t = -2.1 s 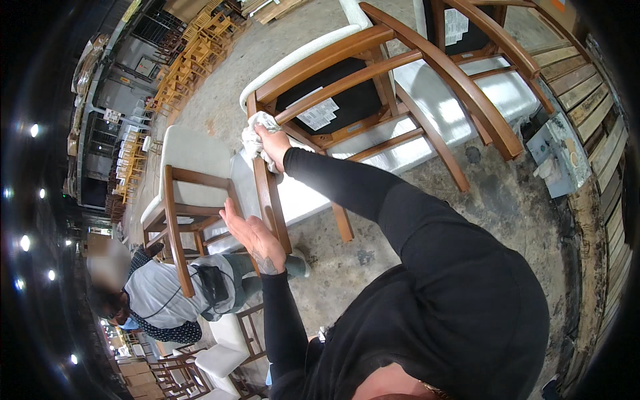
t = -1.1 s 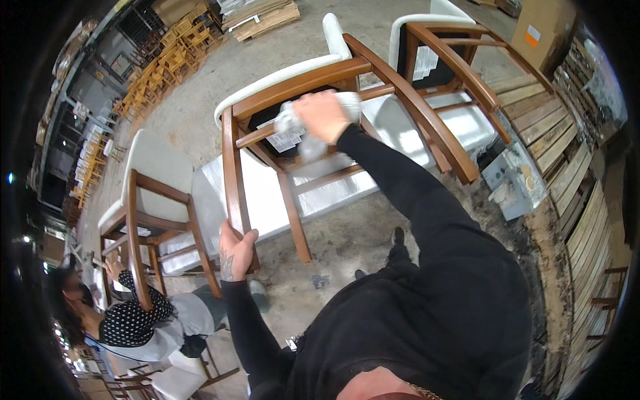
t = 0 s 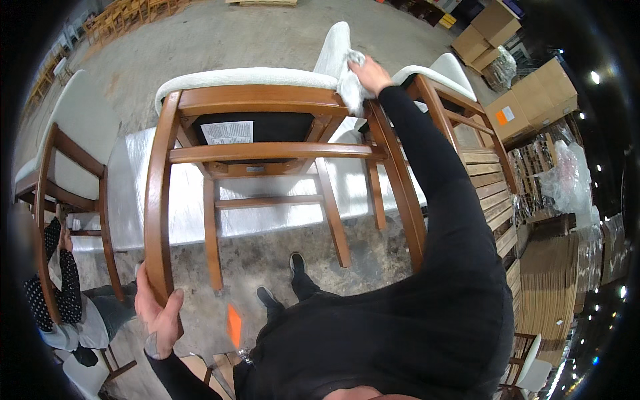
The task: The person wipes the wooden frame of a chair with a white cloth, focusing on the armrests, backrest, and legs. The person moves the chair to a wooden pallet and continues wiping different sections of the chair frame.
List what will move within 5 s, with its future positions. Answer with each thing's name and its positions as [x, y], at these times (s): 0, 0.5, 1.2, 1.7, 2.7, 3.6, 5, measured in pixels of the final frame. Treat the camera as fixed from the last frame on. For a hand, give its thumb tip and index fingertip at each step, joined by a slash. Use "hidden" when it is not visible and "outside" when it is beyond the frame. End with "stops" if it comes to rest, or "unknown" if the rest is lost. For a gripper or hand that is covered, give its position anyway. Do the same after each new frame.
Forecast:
white cloth: [351, 84] [354, 82] [360, 293] [322, 196] [266, 202] [228, 203] [220, 187]
left hand: [174, 296]/[148, 259] [164, 292]/[136, 263] [165, 282]/[146, 255] [153, 304]/[127, 277] [158, 306]/[134, 280] [165, 310]/[129, 285] [172, 308]/[135, 287]
right hand: [347, 61]/[360, 60] [356, 72]/[348, 82] [358, 287]/[357, 283] [316, 199]/[328, 181] [247, 219]/[254, 203] [219, 207]/[220, 204] [226, 185]/[224, 182]

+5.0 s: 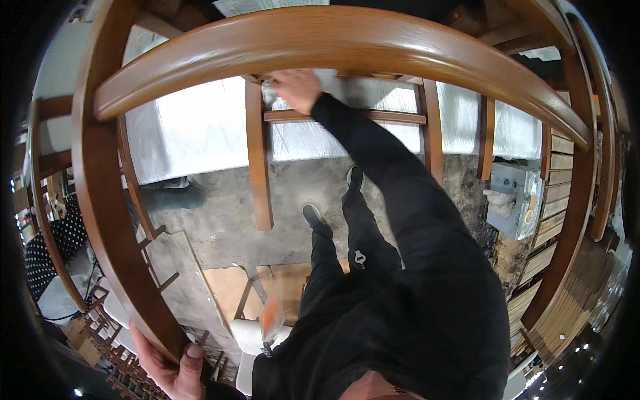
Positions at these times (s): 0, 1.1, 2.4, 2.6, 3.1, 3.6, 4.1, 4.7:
white cloth: [272, 90] hidden hidden [150, 43] [224, 48] [236, 104] [212, 25] [220, 26]
left hand: [190, 343]/[140, 303] [177, 331]/[131, 289] [180, 331]/[136, 285] [179, 330]/[132, 286] [183, 334]/[136, 286] [188, 337]/[147, 289] [182, 323]/[144, 278] [186, 308]/[148, 265]
right hand: [281, 87]/[278, 83] [433, 75]/[439, 65] [219, 47]/[220, 50] [180, 48]/[192, 42] [219, 61]/[223, 54] [266, 61]/[274, 59] [204, 28]/[214, 22] [188, 24]/[217, 12]

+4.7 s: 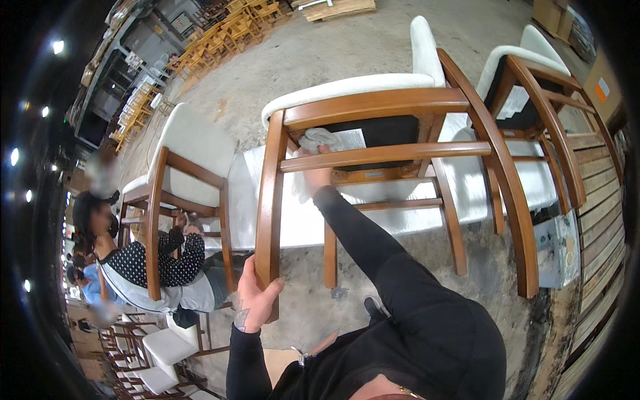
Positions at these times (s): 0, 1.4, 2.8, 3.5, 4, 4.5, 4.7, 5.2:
white cloth: [313, 150] [315, 147] [441, 174] [433, 143] [411, 165] stops
right hand: [298, 146]/[310, 141] [310, 142]/[316, 123] [441, 136]/[452, 135] [436, 124]/[445, 124] [423, 122]/[448, 115] [420, 120]/[439, 117] [421, 125]/[440, 115] [417, 125]/[443, 115]

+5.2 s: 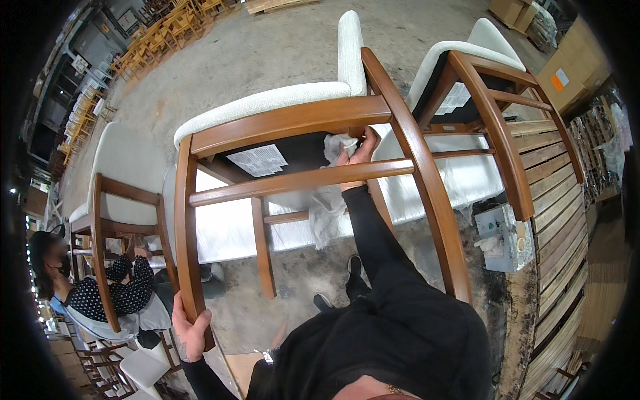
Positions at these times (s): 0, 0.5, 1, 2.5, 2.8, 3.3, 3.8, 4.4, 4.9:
white cloth: [331, 182] [343, 181] [323, 147] [253, 173] [255, 165] [247, 164] [258, 161] [287, 197] [304, 196]
right hand: [336, 136]/[366, 123] [366, 139]/[378, 133] [344, 140]/[332, 134] [299, 143]/[263, 129] [291, 144]/[263, 130] [285, 138]/[246, 132] [234, 148]/[230, 153] [281, 208]/[286, 199] [294, 190]/[302, 184]

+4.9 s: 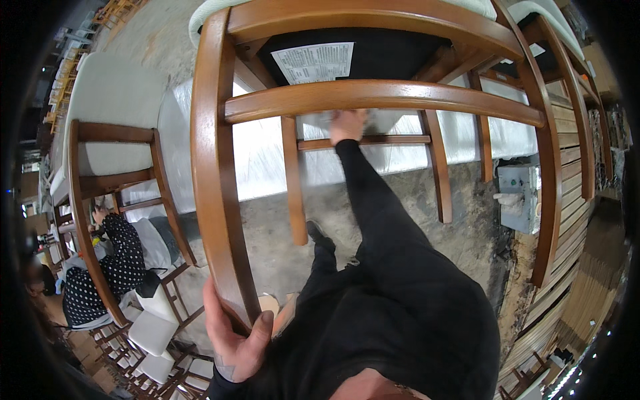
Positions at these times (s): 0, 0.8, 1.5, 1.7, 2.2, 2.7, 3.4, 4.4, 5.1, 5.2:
white cloth: [345, 120] [284, 151] [285, 132] [291, 217] [290, 211] [288, 204] [307, 144] [415, 93] [423, 183] [455, 110]
left hand: [270, 315]/[218, 267] [270, 317]/[218, 268] [279, 320]/[220, 271] [279, 320]/[225, 271] [287, 326]/[225, 276] [282, 320]/[227, 271] [257, 319]/[210, 274] [230, 319]/[191, 282] [268, 296]/[244, 256] [270, 293]/[246, 252]
right hand: [334, 112]/[343, 105] [279, 169]/[276, 155] [282, 149]/[276, 138] [295, 238]/[288, 223] [269, 129]/[272, 121] [290, 213]/[282, 204] [308, 147]/[305, 140] [414, 76]/[422, 66] [446, 162]/[442, 153] [494, 128]/[482, 111]

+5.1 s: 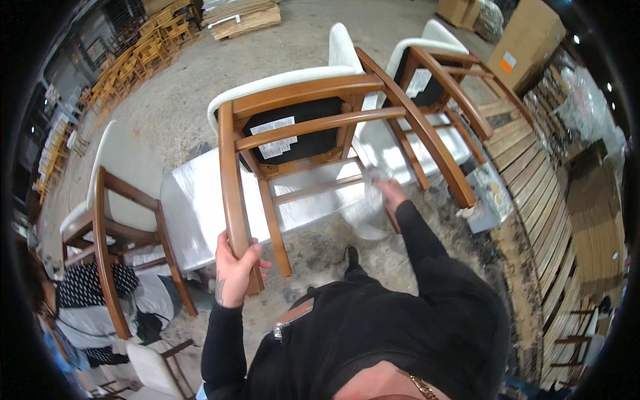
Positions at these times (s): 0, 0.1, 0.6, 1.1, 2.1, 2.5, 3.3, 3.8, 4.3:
white cloth: [368, 203] [367, 140] [301, 93] [220, 177] [213, 266] [178, 217] [250, 139] [253, 175] [265, 183]
left hand: [257, 247]/[241, 231] [258, 244]/[242, 229] [262, 239]/[247, 224] [262, 232]/[250, 217] [204, 278]/[204, 236] [178, 217]/[175, 208] [269, 149]/[255, 141] [251, 169]/[246, 172] [270, 187]/[260, 180]
right hand: [378, 180]/[375, 177] [396, 138]/[385, 133] [292, 104]/[295, 79] [233, 211]/[211, 200] [242, 311]/[184, 275] [212, 224]/[209, 166] [230, 252]/[225, 224] [228, 250]/[220, 224] [224, 251]/[219, 227]

